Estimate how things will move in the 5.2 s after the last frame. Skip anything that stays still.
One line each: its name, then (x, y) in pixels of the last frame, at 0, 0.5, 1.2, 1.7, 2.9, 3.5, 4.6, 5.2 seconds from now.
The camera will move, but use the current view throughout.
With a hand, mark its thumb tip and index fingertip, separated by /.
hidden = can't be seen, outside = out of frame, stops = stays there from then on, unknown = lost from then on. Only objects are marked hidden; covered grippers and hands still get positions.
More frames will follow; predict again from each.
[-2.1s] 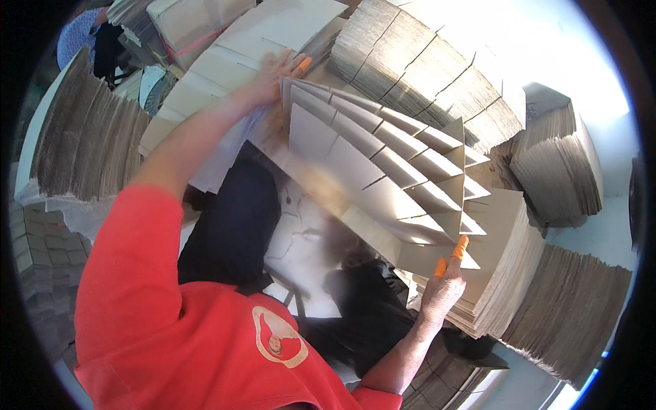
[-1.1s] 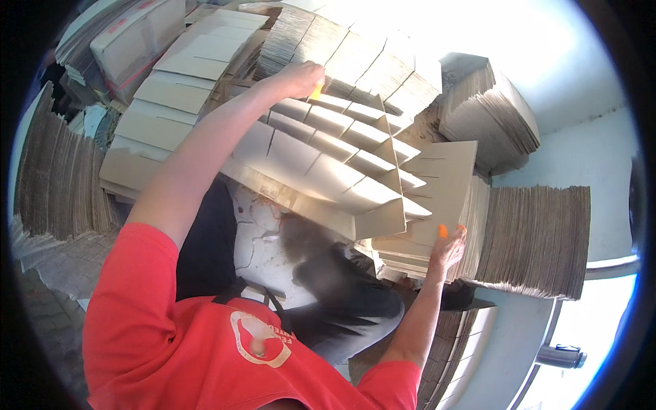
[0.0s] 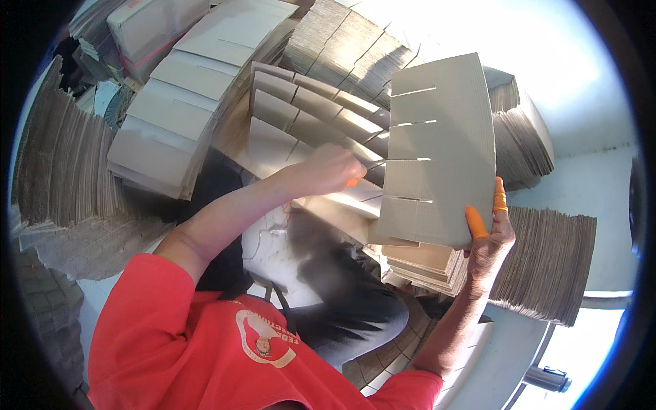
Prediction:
cardboard divider grid: (323, 133) (314, 135) (326, 145) (327, 140) (350, 149) (309, 124) (296, 116) (332, 135)
short slotted cardboard sheet: (439, 154) (423, 155) (419, 155) (398, 151) (350, 221) stops
short slotted cardboard sheet: (422, 256) (422, 256) (422, 256) (422, 256) (457, 205) (404, 137) (350, 129) (338, 141)
left hand: (349, 178)/(342, 178) (373, 147)/(359, 144) (361, 91)/(365, 94) (363, 91)/(367, 91) (304, 147)/(309, 128) (322, 168)/(327, 162) (321, 160)/(329, 160) (324, 163)/(333, 158)
right hand: (472, 209)/(498, 180) (454, 210)/(480, 181) (451, 215)/(477, 181) (422, 212)/(434, 181) (458, 239)/(468, 244) (457, 182)/(476, 154) (392, 161)/(403, 131) (355, 184)/(364, 163)

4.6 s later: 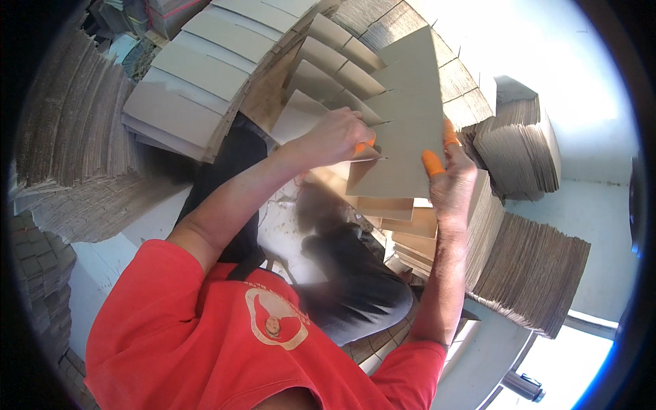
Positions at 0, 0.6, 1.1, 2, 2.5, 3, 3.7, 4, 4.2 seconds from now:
cardboard divider grid: (338, 92) (372, 118) (381, 138) (335, 108) (323, 86) (339, 99) (383, 137) (369, 181) (370, 175)
short slotted cardboard sheet: (405, 118) (383, 125) (353, 185) (353, 185) (353, 185) (353, 185) hidden hidden hidden
short slotted cardboard sheet: (420, 241) (420, 241) (453, 208) (418, 101) (370, 91) (349, 87) (353, 130) hidden hidden
left hand: (356, 141)/(364, 141) (358, 144)/(367, 140) (340, 130)/(354, 105) (323, 124)/(329, 118) (323, 118)/(330, 115) (324, 117)/(331, 113) (326, 109)/(389, 98) (351, 122)/(375, 122) (353, 115)/(368, 110)
right hand: (426, 154)/(441, 128) (385, 168)/(397, 150) (458, 237)/(466, 240) (470, 145)/(491, 118) (417, 109)/(430, 84) (364, 111)/(373, 95) (400, 170)/(403, 170) (427, 208)/(434, 198) (484, 232)/(495, 225)

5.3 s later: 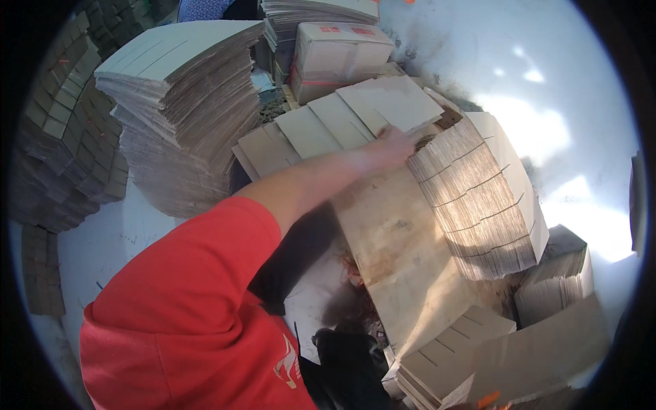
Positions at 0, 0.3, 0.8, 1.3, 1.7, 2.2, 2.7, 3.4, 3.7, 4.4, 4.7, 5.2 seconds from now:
short slotted cardboard sheet: (533, 354) (553, 332) (528, 314) (538, 307) (542, 304) (546, 308) (537, 302) (539, 302) (540, 299) (539, 295) (536, 282) (536, 285)
long slotted cardboard sheet: (509, 174) (509, 174) (524, 189) (515, 191) (507, 193) (501, 214) (467, 263) (474, 265) (472, 263) (445, 279) hidden hidden
long slotted cardboard sheet: hidden hidden hidden hidden hidden (542, 227) (542, 227) (509, 198) (493, 197) (476, 213) (454, 249) (455, 265)
long slotted cardboard sheet: hidden hidden hidden hidden hidden hidden hidden hidden hidden hidden (534, 214) (518, 189)
left hand: (400, 158)/(396, 153) (499, 189)/(510, 172) (517, 216)/(514, 212) (516, 222)/(523, 220) (502, 226)/(508, 223) (483, 283)/(496, 273) (528, 240)/(542, 208) (515, 232)/(525, 228) (506, 234)/(512, 227) (480, 270)/(492, 260) (450, 310)/(467, 302) (515, 209)/(517, 205)
right hand: (495, 402)/(505, 399) (510, 379)/(519, 374) (514, 340)/(504, 346) (515, 335)/(515, 330) (518, 331)/(515, 330) (517, 328)/(510, 330) (497, 325)/(500, 316) (498, 321)/(503, 312) (501, 320)/(504, 311) (492, 336)/(493, 334) (496, 310)/(491, 314) (492, 310)/(489, 313)

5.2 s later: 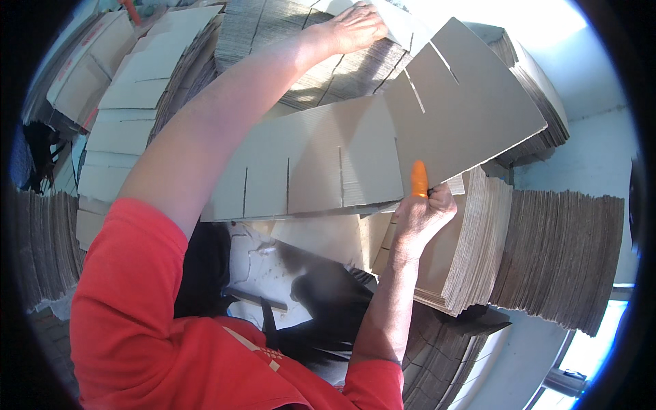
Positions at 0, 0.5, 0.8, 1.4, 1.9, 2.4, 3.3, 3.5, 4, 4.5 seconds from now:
short slotted cardboard sheet: (459, 108) (468, 119) (467, 113) (465, 125) (451, 130) (448, 125) (434, 140) (388, 194) (373, 220) (373, 220)
long slotted cardboard sheet: hidden hidden hidden hidden hidden hidden (291, 243) (283, 237) (267, 223) (279, 230)
long slotted cardboard sheet: (308, 164) (309, 160) (305, 159) hidden hidden hidden (294, 231) (274, 215) (276, 203) (276, 203)
long slotted cardboard sheet: (354, 10) (316, 27) (301, 35) (294, 103) (318, 162) (315, 161) (291, 211) (269, 170) (279, 180) (279, 180)
long slotted cardboard sheet: hidden hidden hidden (401, 29) (401, 29) (323, 19) (277, 120) (273, 114) (281, 134) (296, 131)
left hand: (369, 33)/(368, 27) (370, 53)/(373, 45) (373, 65)/(374, 56) (384, 168)/(383, 152) (382, 41)/(389, 1) (378, 41)/(385, 34) (377, 147)/(375, 142) (351, 105)/(353, 98) (286, 154)/(288, 135) (301, 222)/(296, 216)
right hand: (418, 170)/(417, 175) (427, 202)/(421, 193) (424, 201)/(419, 193) (444, 196)/(439, 188) (425, 208)/(431, 184) (426, 203)/(430, 200) (431, 180)/(478, 143) (421, 122)/(417, 112) (457, 192)/(471, 178) (455, 247)/(470, 246)

